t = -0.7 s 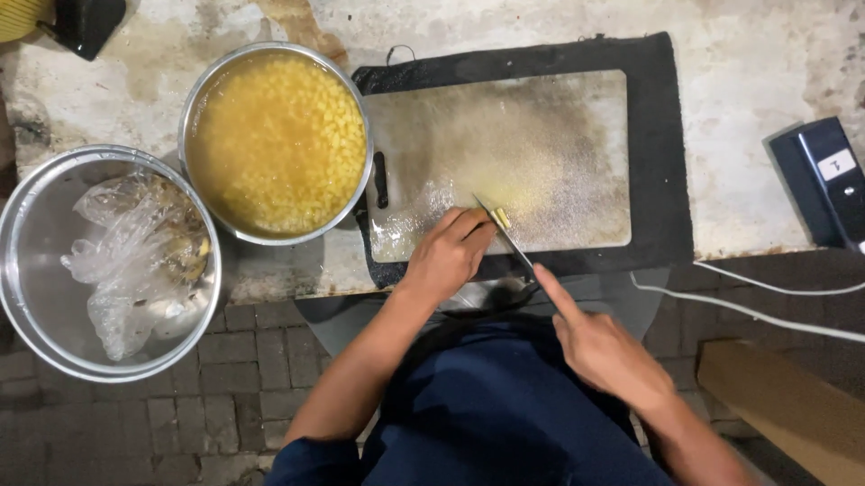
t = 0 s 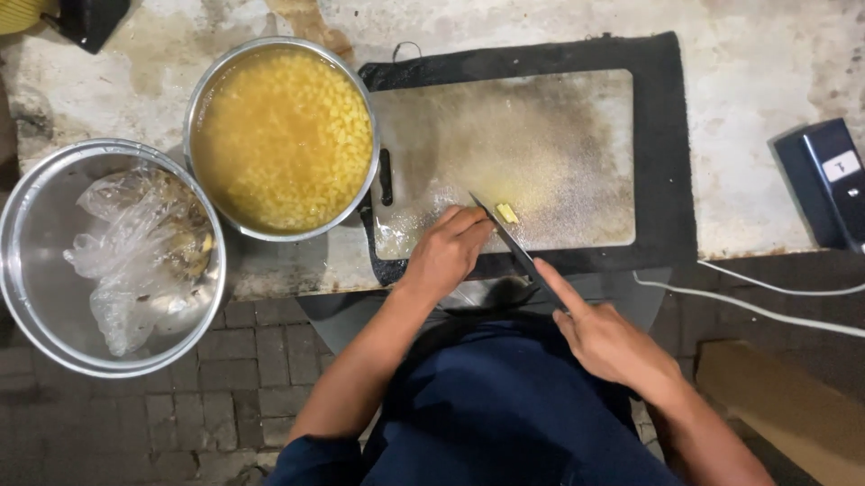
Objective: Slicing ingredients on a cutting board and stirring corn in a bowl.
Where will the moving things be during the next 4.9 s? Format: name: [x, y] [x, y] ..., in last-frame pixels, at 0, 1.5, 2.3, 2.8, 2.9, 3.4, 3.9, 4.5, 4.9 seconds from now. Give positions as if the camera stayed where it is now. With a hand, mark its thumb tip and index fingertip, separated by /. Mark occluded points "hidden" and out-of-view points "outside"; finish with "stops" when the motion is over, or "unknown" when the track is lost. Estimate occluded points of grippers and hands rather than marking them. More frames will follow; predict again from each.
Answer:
kitchen knife with black handle: [524, 258] [532, 264] [532, 258] [523, 264] [520, 264] [520, 264] [526, 256] [564, 281] [582, 304]
small yellow potato pieces: [503, 215] [486, 225] [485, 229] [487, 226] [486, 227] [486, 226] stops
left hand: [486, 227]/[492, 232] [492, 241]/[484, 216] [486, 241]/[481, 219] [485, 240]/[483, 221] [484, 239]/[483, 222] [483, 241]/[481, 224] [488, 239]/[483, 223] [490, 254]/[502, 225] [458, 232]/[471, 204]
right hand: [560, 321]/[540, 261] [559, 327]/[548, 265] [561, 317]/[543, 252] [556, 326]/[541, 265] [553, 328]/[535, 266] [556, 328]/[540, 265] [556, 313]/[536, 251] [598, 334]/[567, 289] [598, 331]/[589, 282]

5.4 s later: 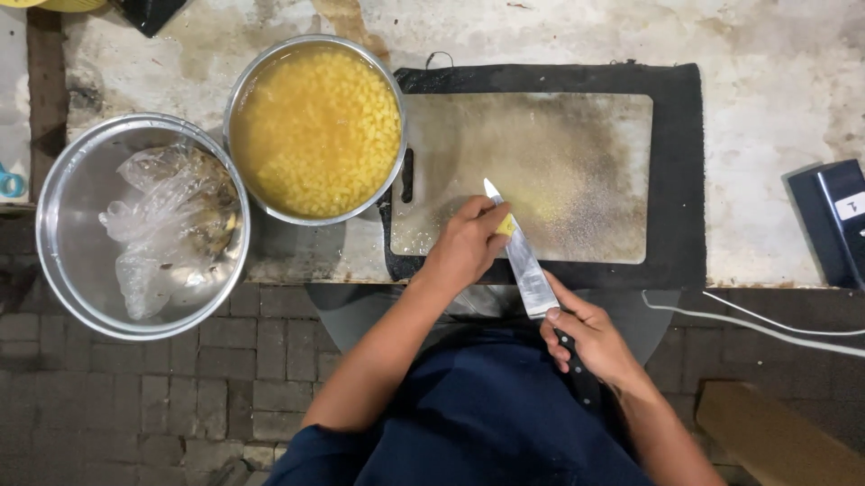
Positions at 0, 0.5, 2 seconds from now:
kitchen knife with black handle: [538, 293] [493, 262] [551, 283]
small yellow potato pieces: [504, 225] [438, 192] hidden
left hand: [507, 236]/[509, 205] [456, 205]/[436, 168] [336, 176]/[300, 99]
right hand: [549, 315]/[540, 275] [505, 286]/[489, 240] [559, 309]/[558, 259]

